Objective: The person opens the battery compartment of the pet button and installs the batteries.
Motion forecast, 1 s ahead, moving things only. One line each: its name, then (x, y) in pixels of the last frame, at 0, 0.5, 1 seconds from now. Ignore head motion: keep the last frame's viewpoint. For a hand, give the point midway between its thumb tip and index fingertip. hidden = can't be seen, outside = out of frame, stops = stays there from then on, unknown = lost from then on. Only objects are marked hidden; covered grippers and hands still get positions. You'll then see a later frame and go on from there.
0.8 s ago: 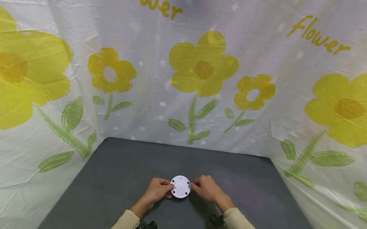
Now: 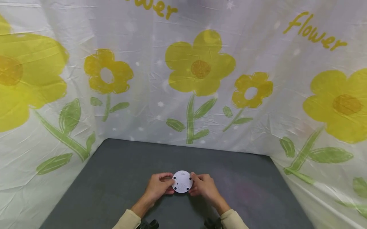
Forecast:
pink and white pet button: (182, 182) (184, 172) (184, 174)
left hand: (172, 178) (173, 169) (175, 173)
right hand: (186, 178) (188, 170) (186, 173)

